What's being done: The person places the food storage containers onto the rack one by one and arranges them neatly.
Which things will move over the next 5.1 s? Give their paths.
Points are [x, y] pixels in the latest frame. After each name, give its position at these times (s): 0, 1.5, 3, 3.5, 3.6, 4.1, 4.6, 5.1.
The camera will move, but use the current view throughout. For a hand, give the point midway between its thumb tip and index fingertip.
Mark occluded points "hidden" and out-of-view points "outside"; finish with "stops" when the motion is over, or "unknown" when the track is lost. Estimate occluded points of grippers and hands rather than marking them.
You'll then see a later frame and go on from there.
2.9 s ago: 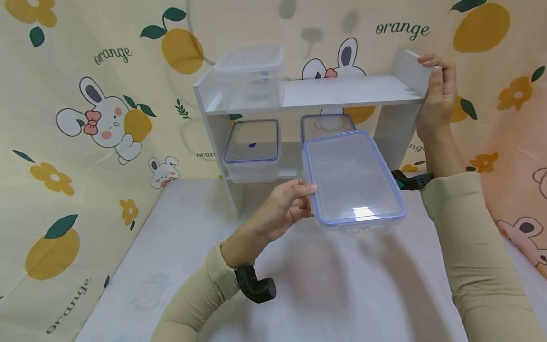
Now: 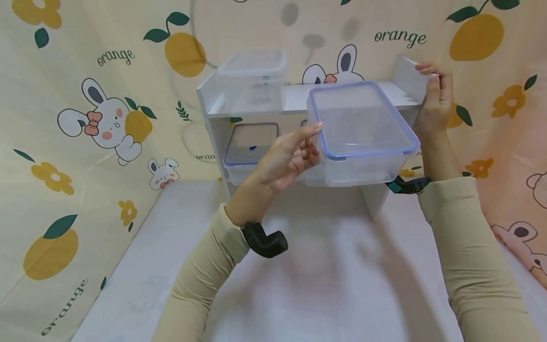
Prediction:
large clear container with blue-rimmed lid: [361, 132] [364, 100] [357, 86] stops
left hand: [324, 130] [329, 92] [324, 91] [331, 104] [336, 108] [360, 115] [384, 102] [378, 102]

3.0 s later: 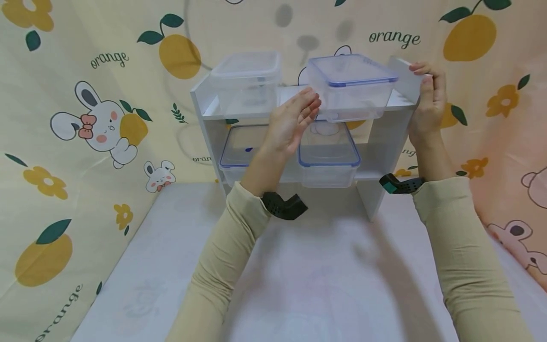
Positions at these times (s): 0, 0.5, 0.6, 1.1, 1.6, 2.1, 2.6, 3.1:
left hand: [319, 92] [325, 105] [331, 109] [355, 116] [378, 103] [372, 103] [362, 101] [358, 100]

